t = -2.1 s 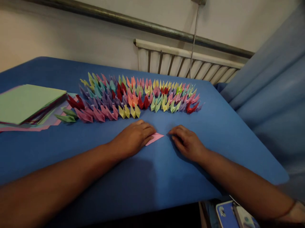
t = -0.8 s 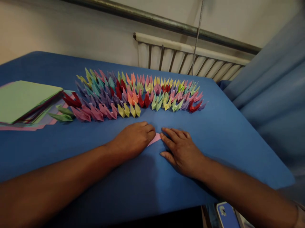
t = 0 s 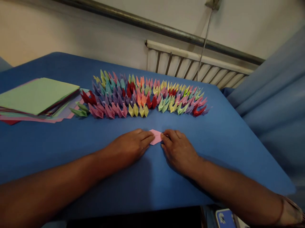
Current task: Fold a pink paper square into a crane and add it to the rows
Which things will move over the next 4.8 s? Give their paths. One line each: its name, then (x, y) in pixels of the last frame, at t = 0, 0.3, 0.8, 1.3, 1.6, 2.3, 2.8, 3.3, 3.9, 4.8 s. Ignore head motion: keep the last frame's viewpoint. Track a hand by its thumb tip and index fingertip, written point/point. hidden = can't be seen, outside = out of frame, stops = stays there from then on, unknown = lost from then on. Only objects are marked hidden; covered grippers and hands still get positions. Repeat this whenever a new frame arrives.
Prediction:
left hand: (149, 146)/(155, 140) (150, 143)/(156, 139) (152, 144)/(155, 139) (157, 137)/(157, 137) (159, 139)/(158, 138) (159, 137)/(154, 141) (159, 139)/(155, 140) (158, 138)/(154, 140) stops
right hand: (163, 145)/(160, 135) (168, 145)/(169, 138) (172, 139)/(169, 132) (174, 153)/(163, 139) (176, 153)/(165, 139) (173, 154)/(166, 140) (169, 153)/(164, 139) (168, 154)/(165, 138) (168, 152)/(167, 137) (169, 150)/(166, 139)

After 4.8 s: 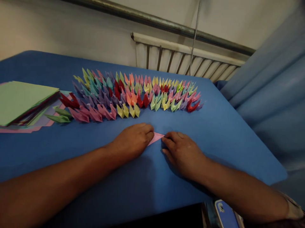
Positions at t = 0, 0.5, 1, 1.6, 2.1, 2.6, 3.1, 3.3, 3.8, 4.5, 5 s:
pink folded paper: (154, 137) (153, 137) (154, 137) (153, 137) (146, 138) (144, 139) (143, 140) (142, 140) (144, 141) (147, 137) (148, 137)
left hand: (152, 137)/(151, 140) (151, 140)/(153, 140) (151, 141)/(154, 139) (149, 143)/(155, 139) (137, 149)/(142, 143) (138, 144)/(145, 137) unknown
right hand: (164, 150)/(160, 140) (155, 153)/(160, 134) (160, 148)/(162, 132) (159, 144)/(164, 127) (150, 151)/(154, 134) (151, 149)/(148, 137) (153, 145)/(149, 139) (153, 144)/(149, 139) (153, 146)/(148, 138) (149, 144)/(148, 142) (153, 141)/(155, 142)

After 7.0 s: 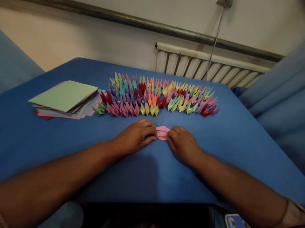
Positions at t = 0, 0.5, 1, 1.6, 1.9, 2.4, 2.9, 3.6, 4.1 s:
left hand: (157, 137)/(157, 137) (161, 133)/(158, 135) (159, 134)/(157, 137) (159, 133)/(157, 136) (161, 135)/(160, 137) (163, 138)/(164, 139) (161, 133)/(157, 136) (156, 133)/(154, 135) (159, 128)/(160, 125)
right hand: (167, 137)/(168, 139) (170, 137)/(172, 139) (169, 138)/(170, 140) (168, 143)/(164, 137) (168, 141)/(166, 138) (168, 140)/(167, 141) (169, 141)/(166, 138) (168, 144)/(162, 138) (167, 146)/(161, 137)

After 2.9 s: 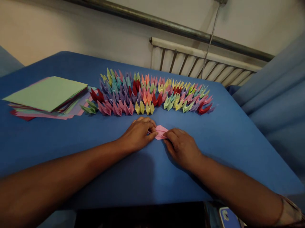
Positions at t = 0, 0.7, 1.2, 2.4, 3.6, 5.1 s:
left hand: (156, 133)/(153, 136) (152, 133)/(149, 136) (155, 128)/(156, 124) (160, 128)/(162, 126) (155, 131)/(157, 133) (158, 136)/(158, 135)
right hand: (165, 141)/(162, 138) (164, 145)/(158, 138) (164, 146)/(157, 137) (164, 145)/(156, 137) (165, 147)/(159, 137) (165, 138)/(163, 137)

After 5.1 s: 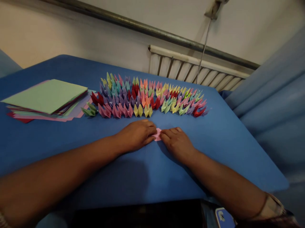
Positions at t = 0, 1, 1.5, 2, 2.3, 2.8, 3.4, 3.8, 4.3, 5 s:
pink folded paper: (158, 134) (157, 134) (156, 137) (156, 137) (156, 125) (154, 132) (156, 132) (156, 133) (156, 133) (152, 133)
left hand: (156, 137)/(156, 137) (151, 130)/(152, 132) (153, 133)/(156, 129) (154, 134)/(155, 134) (153, 125)/(154, 127) (150, 139)/(150, 139) (153, 136)/(151, 138) (151, 133)/(149, 138) (150, 134)/(149, 137) (152, 132)/(153, 127)
right hand: (163, 139)/(160, 138) (160, 132)/(161, 129) (159, 136)/(161, 135) (159, 136)/(159, 135) (159, 126)/(159, 128) (156, 137)/(156, 138) (158, 137)/(160, 139) (160, 136)/(161, 139) (161, 136)/(161, 138) (159, 147)/(154, 140)

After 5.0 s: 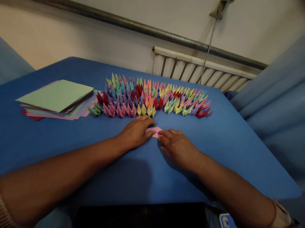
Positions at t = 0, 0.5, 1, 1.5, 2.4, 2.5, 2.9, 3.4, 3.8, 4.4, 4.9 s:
left hand: (155, 132)/(156, 126) (156, 129)/(156, 129) (155, 130)/(156, 133) (154, 135)/(159, 134) (154, 134)/(158, 136) (152, 134)/(155, 136) (156, 137)/(158, 135) (157, 137)/(158, 139) (156, 136)/(158, 138) (156, 132)/(155, 134) (155, 131)/(154, 134)
right hand: (161, 147)/(157, 140) (161, 148)/(156, 140) (162, 149)/(157, 139) (164, 148)/(159, 138) (164, 150)/(160, 142) (165, 150)/(160, 142) (163, 148)/(159, 140) (163, 138)/(161, 139) (161, 139)/(160, 138) (161, 134)/(161, 135) (161, 131)/(161, 133)

